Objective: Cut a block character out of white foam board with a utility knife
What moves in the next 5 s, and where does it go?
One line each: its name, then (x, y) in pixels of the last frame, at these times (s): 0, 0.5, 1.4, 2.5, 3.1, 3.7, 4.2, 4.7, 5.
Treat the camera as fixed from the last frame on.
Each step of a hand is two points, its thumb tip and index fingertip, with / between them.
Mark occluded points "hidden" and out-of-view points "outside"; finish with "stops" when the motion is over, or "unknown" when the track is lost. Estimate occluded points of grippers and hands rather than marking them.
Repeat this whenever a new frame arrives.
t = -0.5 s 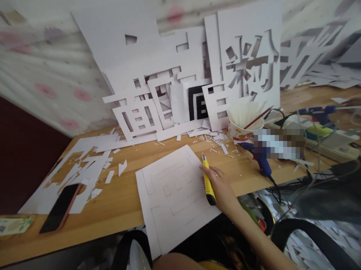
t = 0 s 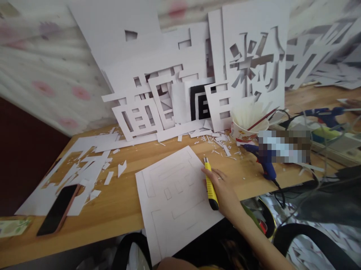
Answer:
yellow and black utility knife: (210, 185) (211, 186) (211, 182) (211, 164) (208, 165) stops
white foam board with pencil outline: (177, 201) (176, 194) (178, 194) (177, 190) stops
right hand: (210, 187)/(201, 171) (212, 186)/(201, 172) (215, 180)/(203, 166) (201, 158)/(196, 155) (199, 159)/(194, 156) stops

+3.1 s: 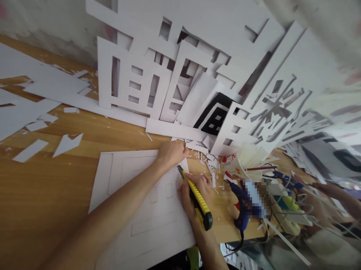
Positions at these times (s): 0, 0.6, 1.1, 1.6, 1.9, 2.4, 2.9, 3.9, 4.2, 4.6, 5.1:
yellow and black utility knife: (196, 196) (195, 194) (194, 193) (194, 193) (192, 193) (191, 193) (191, 193) (195, 195) (196, 200) (198, 214) (202, 229)
right hand: (187, 181)/(184, 175) (186, 177)/(183, 172) (184, 176)/(182, 171) (184, 177)/(182, 172) (184, 178)/(182, 173) (183, 178)/(181, 172) (183, 179)/(180, 172) (186, 181)/(184, 177) (187, 187)/(184, 182) (190, 198)/(187, 192) (192, 211)/(190, 205)

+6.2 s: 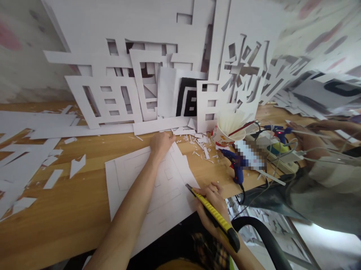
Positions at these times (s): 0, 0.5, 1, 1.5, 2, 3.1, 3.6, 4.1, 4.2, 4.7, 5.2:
yellow and black utility knife: (212, 212) (216, 218) (208, 187) (190, 167) (190, 168) (188, 165) (194, 170) (191, 166) (191, 166) (190, 164) (188, 164)
right hand: (200, 200)/(194, 194) (202, 204)/(196, 196) (192, 171)/(188, 168) (182, 161)/(176, 158) (179, 159)/(175, 156) (177, 159)/(173, 157) (183, 159)/(181, 159) (178, 158)/(176, 158) (179, 157)/(178, 157) (178, 157)/(176, 156) (177, 157)/(175, 156)

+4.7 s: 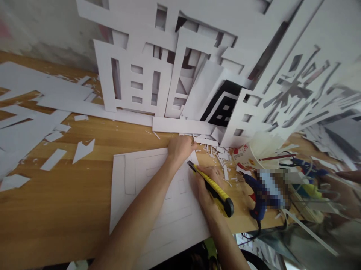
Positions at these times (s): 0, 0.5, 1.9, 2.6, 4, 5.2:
yellow and black utility knife: (212, 186) (209, 185) (210, 187) (211, 190) (210, 204) (216, 221)
right hand: (198, 172)/(195, 169) (197, 172)/(195, 170) (214, 180)/(211, 194) (215, 186)/(213, 200) (215, 204)/(213, 219) (225, 224)/(220, 239)

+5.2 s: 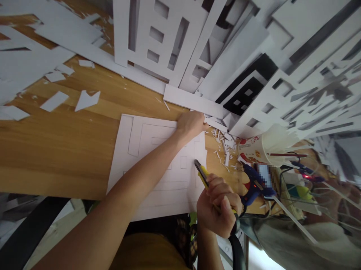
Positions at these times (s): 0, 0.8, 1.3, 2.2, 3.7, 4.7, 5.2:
yellow and black utility knife: (215, 194) (217, 214) (219, 228) (229, 200) (232, 210) (236, 222) (300, 241)
white foam board with pencil outline: (156, 168) (156, 168) (156, 168) (156, 168) (156, 168) (163, 184) (170, 197)
right hand: (225, 197)/(216, 209) (227, 226)/(219, 237) (230, 239)/(223, 254) (229, 182)/(226, 201) (235, 197)/(231, 217) (235, 210)/(220, 216) (284, 230)/(273, 224)

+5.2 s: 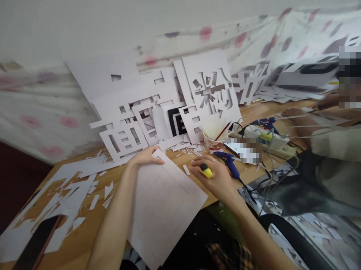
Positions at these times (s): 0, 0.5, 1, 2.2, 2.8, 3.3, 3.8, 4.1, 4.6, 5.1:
yellow and black utility knife: (204, 170) (186, 167) (187, 166) (185, 171) (182, 175) (179, 178) (177, 182) (179, 180) (190, 180) (191, 176)
white foam board with pencil outline: (161, 202) (156, 200) (154, 199) (157, 207) (176, 217) (177, 221) (177, 222) (178, 225) (180, 223) (177, 219)
left hand: (166, 164)/(161, 158) (161, 158)/(160, 149) (155, 162)/(164, 151) (156, 172)/(165, 170) (152, 194)/(156, 180) (152, 210)/(153, 194) (148, 212)/(151, 198) (148, 208)/(147, 189) (154, 208)/(154, 191) (157, 203)/(153, 186)
right hand: (191, 170)/(193, 172) (173, 176)/(179, 172) (174, 175)/(180, 171) (175, 180)/(179, 172) unknown

